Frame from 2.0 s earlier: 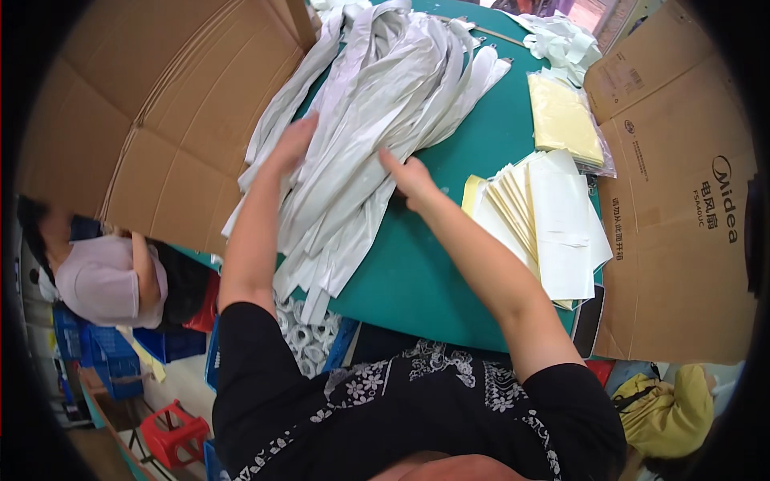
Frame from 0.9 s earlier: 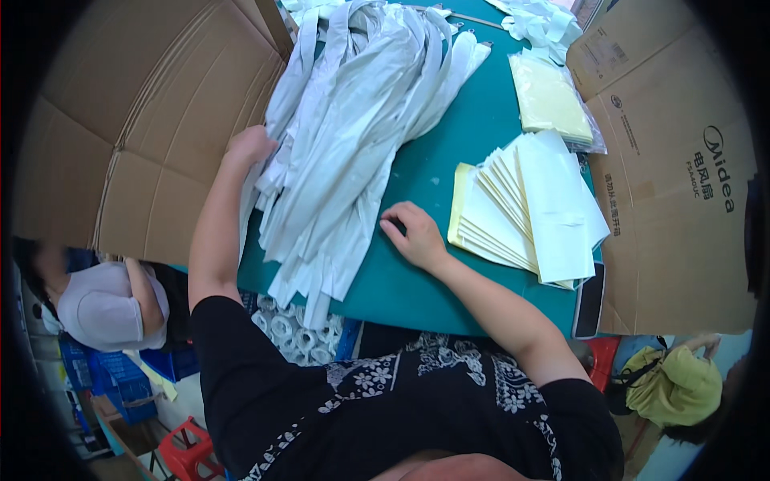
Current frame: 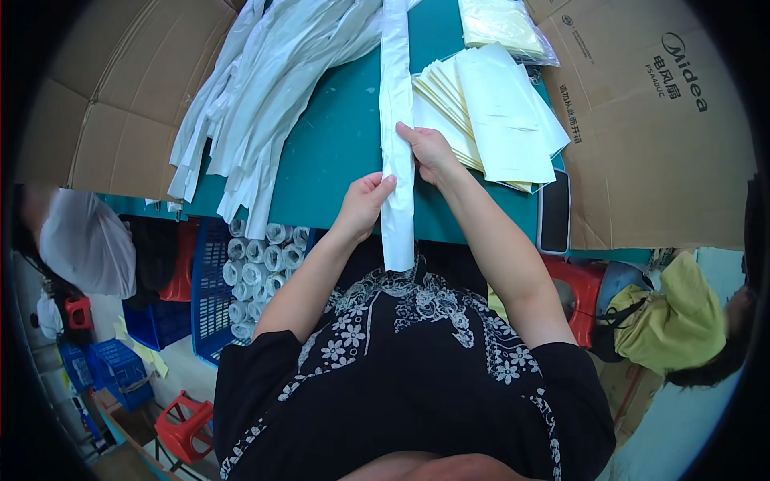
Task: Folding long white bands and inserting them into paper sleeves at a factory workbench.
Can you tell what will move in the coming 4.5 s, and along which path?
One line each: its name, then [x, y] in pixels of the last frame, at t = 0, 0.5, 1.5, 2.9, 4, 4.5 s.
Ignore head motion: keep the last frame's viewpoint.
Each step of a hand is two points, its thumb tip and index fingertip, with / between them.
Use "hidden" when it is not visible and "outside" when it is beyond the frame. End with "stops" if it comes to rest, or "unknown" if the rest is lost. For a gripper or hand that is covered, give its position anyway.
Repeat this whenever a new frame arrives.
long white wrapped band: [396, 96] [390, 103] [387, 100] [385, 115] [375, 113] [372, 117]
left hand: [393, 176]/[404, 180] [355, 209]/[368, 193] [355, 217]/[369, 201] [345, 249]/[347, 235] [357, 238]/[350, 237] [347, 255]/[358, 249]
right hand: [396, 127]/[390, 134] [392, 112]/[382, 115] [391, 96]/[378, 97] [389, 82]/[385, 90] stops

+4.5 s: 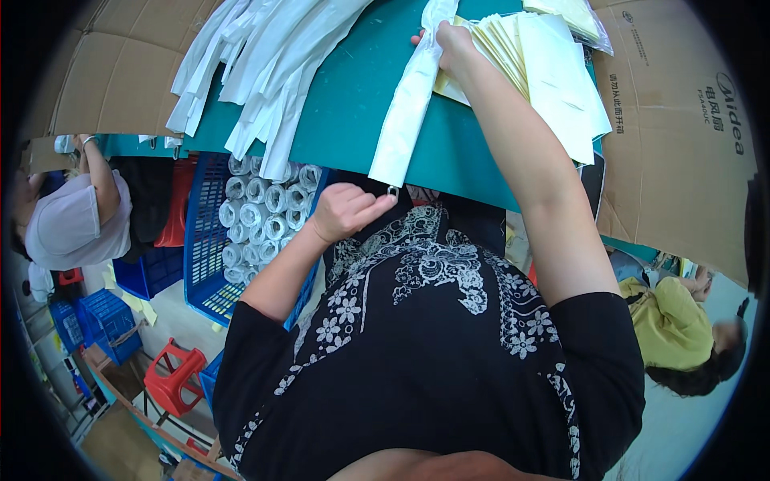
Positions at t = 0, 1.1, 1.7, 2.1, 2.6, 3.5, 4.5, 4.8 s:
long white wrapped band: [425, 58] [454, 73] [437, 103] [434, 122] [445, 128] [457, 151] [434, 151] [454, 120]
left hand: [378, 205]/[392, 200] [434, 217]/[451, 203] [440, 143]/[442, 150] [420, 110]/[412, 128] [438, 191]/[444, 173] [446, 208]/[450, 177] [476, 125]/[470, 121] [480, 99]/[470, 91]
right hand: [443, 22]/[431, 28] [442, 83]/[436, 81] [448, 133]/[439, 135] [437, 152]/[435, 155] [451, 159]/[432, 149] [465, 143]/[443, 134] [472, 112]/[454, 85] [469, 86]/[460, 63]

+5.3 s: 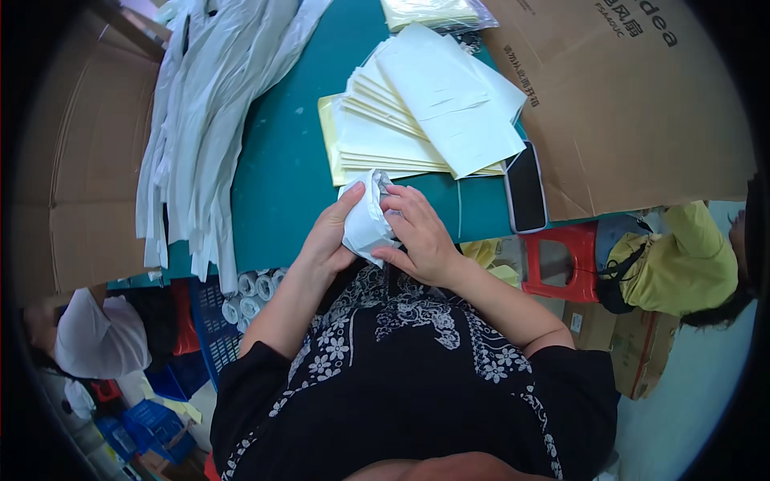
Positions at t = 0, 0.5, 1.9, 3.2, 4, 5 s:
long white wrapped band: [368, 216] [571, 136] [459, 92] [448, 135] [369, 152] [418, 159]
white paper strip: hidden [450, 155] [470, 155] [395, 144] [317, 188] [364, 183]
left hand: [358, 182]/[379, 186] [412, 163]/[420, 160] [472, 164]/[464, 149] [397, 142]/[396, 152] [301, 198]/[301, 201] [385, 183]/[352, 178]
right hand: [376, 253]/[381, 214] [589, 158]/[583, 138] [455, 123]/[457, 104] [457, 154]/[456, 139] [385, 162]/[372, 146] [410, 197]/[421, 171]

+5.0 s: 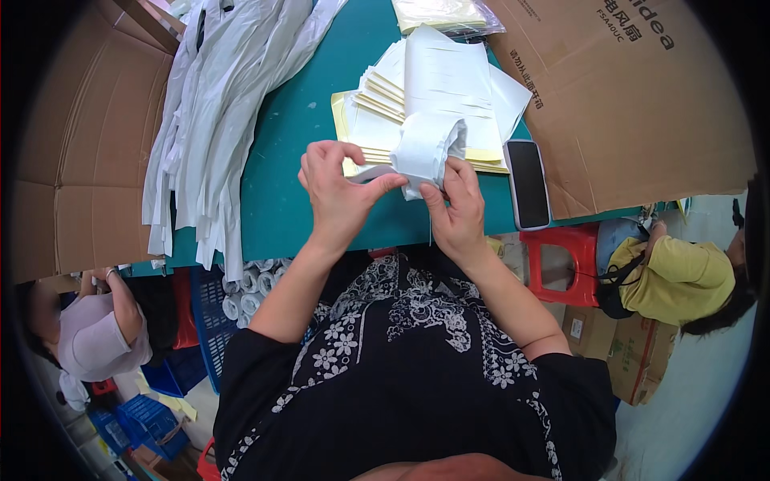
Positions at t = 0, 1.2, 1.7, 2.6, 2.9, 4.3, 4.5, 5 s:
long white wrapped band: [428, 150] [412, 154] [406, 183] [397, 203] [392, 210] [141, 193] [167, 194] [166, 197]
pile of long white bands: [213, 108] [213, 108] [213, 108] [213, 108] [213, 108] [236, 102] [256, 94] [257, 127]
white paper strip: [375, 172] [409, 149] [435, 177] [392, 192] [395, 201] hidden hidden hidden
left hand: [396, 173]/[364, 167] [373, 175]/[366, 145] [411, 197]/[411, 190] [389, 223]/[394, 197] [378, 212]/[382, 197] [155, 200]/[140, 185] [175, 204]/[167, 186] [303, 140]/[284, 140]
right hand: [420, 186]/[431, 162] [414, 197]/[421, 170] [412, 212]/[406, 173] [400, 185]/[393, 184] [388, 184]/[383, 187] [193, 181]/[202, 156] [219, 172]/[220, 151] [316, 84]/[317, 104]

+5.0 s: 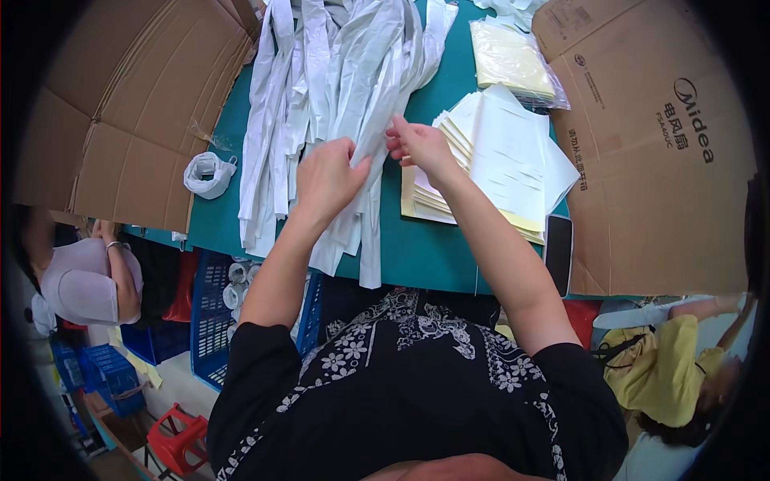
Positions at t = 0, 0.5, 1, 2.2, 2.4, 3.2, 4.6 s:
long white wrapped band: [379, 126] [420, 158] [419, 175] [411, 192] [412, 190] [358, 155] [481, 168]
left hand: [374, 169]/[353, 162] [410, 239]/[404, 234] [406, 240]/[406, 240] [402, 264]/[420, 256] [408, 234]/[427, 228] [342, 296]/[349, 316] [456, 232]/[472, 218]
right hand: [397, 117]/[390, 135] [415, 153]/[409, 152] [428, 172]/[419, 176] [405, 168]/[394, 175] [405, 172]/[394, 181] [449, 4]/[418, 7] [488, 175]/[473, 194]

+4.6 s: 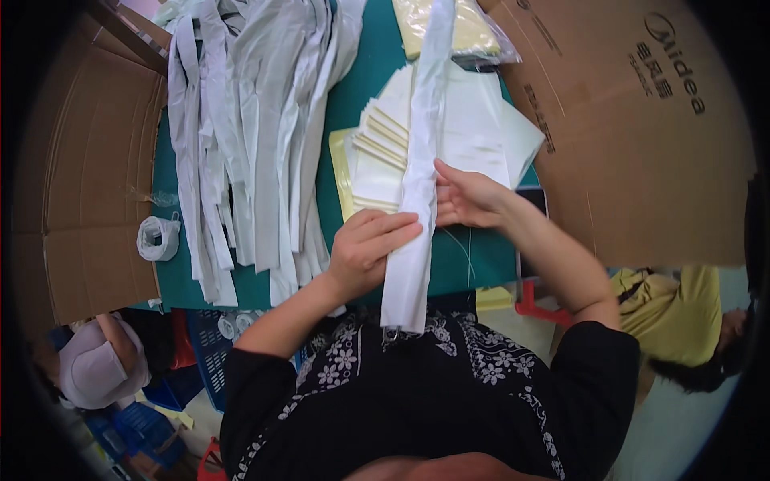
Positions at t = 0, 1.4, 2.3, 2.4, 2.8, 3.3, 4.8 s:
long white wrapped band: [421, 162] [399, 214] [398, 224] [398, 223] [418, 221] [420, 237] [408, 217]
left hand: [404, 246]/[418, 229] [389, 241]/[404, 237] [388, 233]/[396, 236] [389, 228]/[395, 231] [380, 240]/[386, 230] [409, 279]/[413, 270] [412, 270]/[407, 246]
right hand: [433, 165]/[422, 188] [415, 232]/[402, 216] [403, 233]/[394, 219] [403, 241]/[393, 225] [411, 230]/[401, 223] [417, 242]/[404, 215] [406, 219]/[396, 209]

